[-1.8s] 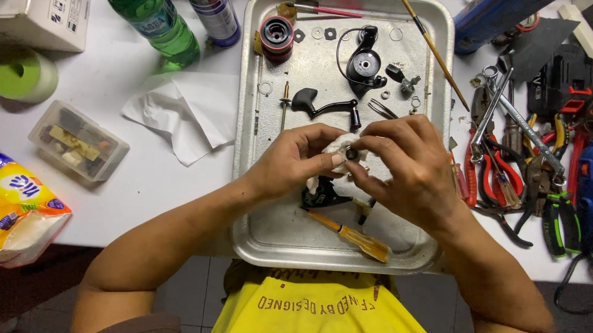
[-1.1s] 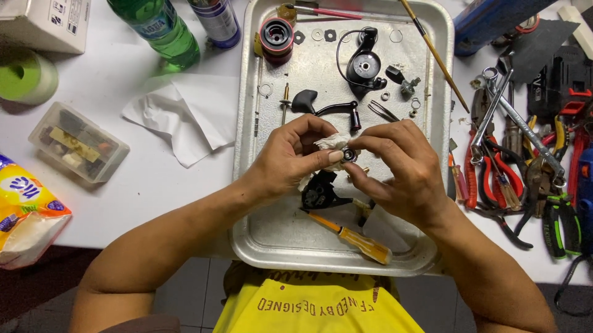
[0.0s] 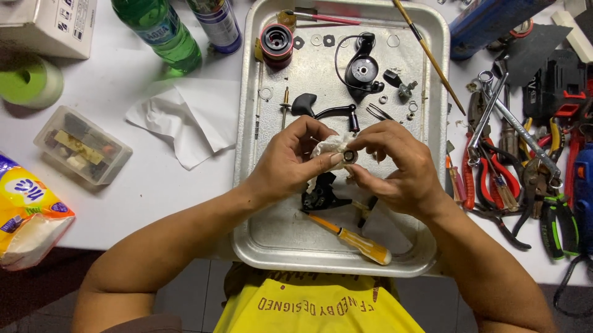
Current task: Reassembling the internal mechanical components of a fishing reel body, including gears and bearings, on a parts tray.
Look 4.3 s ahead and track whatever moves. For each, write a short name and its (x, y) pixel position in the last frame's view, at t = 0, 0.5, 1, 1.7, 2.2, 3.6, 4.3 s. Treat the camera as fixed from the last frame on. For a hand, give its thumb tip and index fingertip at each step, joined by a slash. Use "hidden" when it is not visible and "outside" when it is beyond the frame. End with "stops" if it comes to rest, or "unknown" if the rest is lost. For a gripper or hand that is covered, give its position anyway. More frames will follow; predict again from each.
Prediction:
crumpled stained tissue: (329, 148) (345, 161) (331, 151) (338, 159) (343, 165) (341, 164) (345, 159)
small metal ball bearing: (349, 155) (359, 168) (339, 152) (345, 167) hidden hidden hidden
left hand: (338, 158)/(331, 138) (343, 173)/(356, 155) (338, 159)/(337, 138) (338, 169)/(343, 152) (340, 160)/(345, 152) (344, 166)/(345, 150) (334, 157)/(346, 140)
right hand: (347, 162)/(351, 144) (353, 163)/(359, 149) (351, 170)/(342, 141) (350, 165)/(358, 151) (351, 165)/(346, 159) (351, 160)/(344, 162) (364, 143)/(358, 150)

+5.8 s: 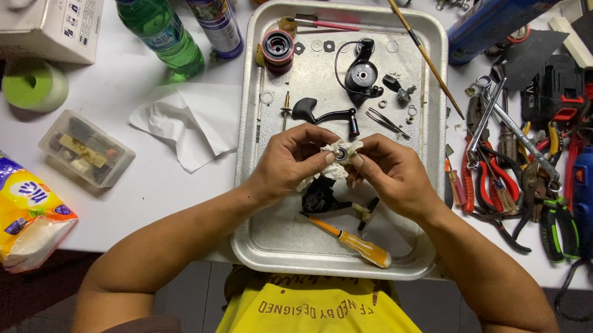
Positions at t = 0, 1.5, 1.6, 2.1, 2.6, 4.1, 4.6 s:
crumpled stained tissue: (334, 164) (338, 165) (332, 160) (272, 147) stops
small metal ball bearing: (340, 154) (351, 155) (362, 147) (353, 162) (334, 170) (327, 168) (325, 171)
left hand: (334, 157)/(338, 139) (333, 154)/(335, 138) (323, 140)/(335, 132) (327, 162)/(328, 150) (332, 174)/(338, 141) (323, 172)/(325, 138) (320, 173)/(323, 139)
right hand: (356, 159)/(349, 156) (356, 154)/(357, 147) (367, 147)/(369, 140) (355, 174)/(353, 166) (339, 183)/(342, 158) (375, 195)/(354, 140) (400, 194)/(363, 162)

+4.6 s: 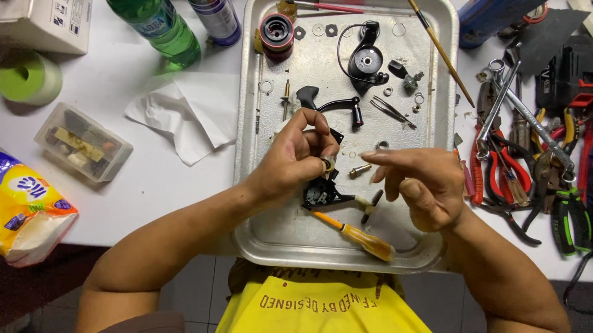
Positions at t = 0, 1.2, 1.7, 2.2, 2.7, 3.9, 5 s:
right hand: (407, 189)/(368, 154) (420, 189)/(368, 136) (433, 188)/(370, 148) (368, 187)/(342, 134) (393, 176)/(358, 134) (418, 178)/(367, 157) (402, 187)/(354, 160)

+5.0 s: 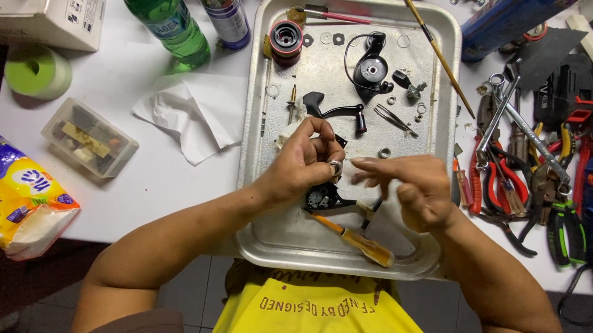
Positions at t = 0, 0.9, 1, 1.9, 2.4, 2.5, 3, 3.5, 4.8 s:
small metal ball bearing: (335, 167) (335, 164) (337, 164) (336, 163) (336, 165) (335, 162) (335, 163) (335, 162) (349, 141)
left hand: (333, 170)/(331, 137) (332, 166)/(330, 134) (333, 167)/(332, 135) (333, 164)/(331, 132) (333, 165)/(331, 133) (332, 166)/(330, 133) (331, 165)/(330, 133) (332, 163)/(330, 133) (348, 142)/(348, 110)
right hand: (406, 193)/(358, 165) (432, 180)/(377, 156) (407, 182)/(361, 140) (407, 187)/(360, 160) (399, 189)/(354, 147) (426, 181)/(375, 150) (431, 173)/(370, 153) (423, 181)/(370, 155) (446, 161)/(400, 125)

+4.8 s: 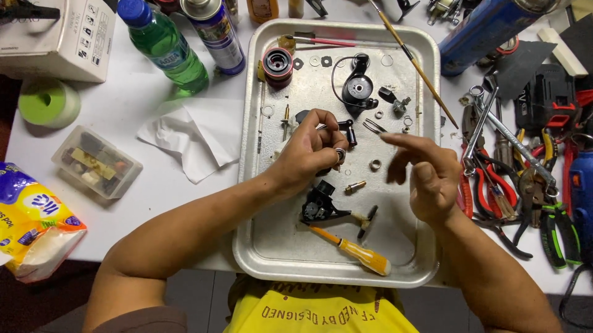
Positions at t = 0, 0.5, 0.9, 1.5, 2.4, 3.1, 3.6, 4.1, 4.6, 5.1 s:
small metal ball bearing: (339, 154) (339, 155) (340, 156) (341, 158) (339, 159) (339, 159) (352, 164) (365, 170) (360, 155) (356, 151)
left hand: (338, 155)/(336, 126) (336, 154)/(333, 126) (336, 157)/(337, 126) (338, 159)/(336, 128) (337, 158)/(337, 131) (335, 161)/(337, 130) (350, 168)/(341, 134) (356, 169)/(349, 134) (355, 155)/(338, 126) (358, 157)/(339, 128)
right hand: (426, 169)/(384, 137) (424, 169)/(375, 147) (396, 180)/(368, 127) (405, 175)/(367, 130) (392, 177)/(350, 139) (411, 171)/(371, 136) (361, 168)/(354, 162) (375, 169)/(372, 169) (368, 161)/(366, 150) (360, 159)/(358, 146)

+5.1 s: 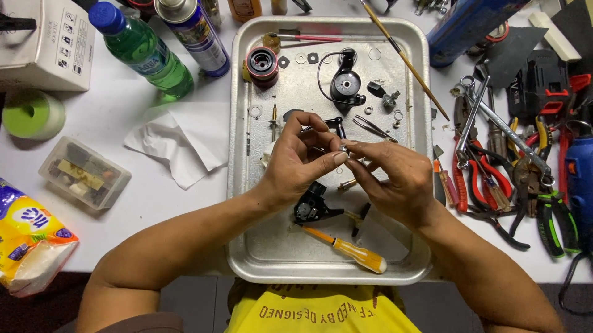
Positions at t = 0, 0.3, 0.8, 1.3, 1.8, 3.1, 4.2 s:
small metal ball bearing: (344, 151) (344, 149) (343, 151) (347, 149) (366, 140) (375, 159) (350, 193)
left hand: (346, 156)/(326, 128) (346, 157)/(325, 129) (347, 157)/(326, 130) (345, 154)/(325, 126) (292, 125)/(280, 102) (364, 159)/(368, 150) (344, 197)/(360, 186)
right hand: (348, 158)/(344, 145) (350, 158)/(347, 144) (347, 162)/(346, 149) (351, 158)/(353, 146) (366, 148)/(371, 135) (378, 161)/(379, 152) (354, 193)/(351, 180)

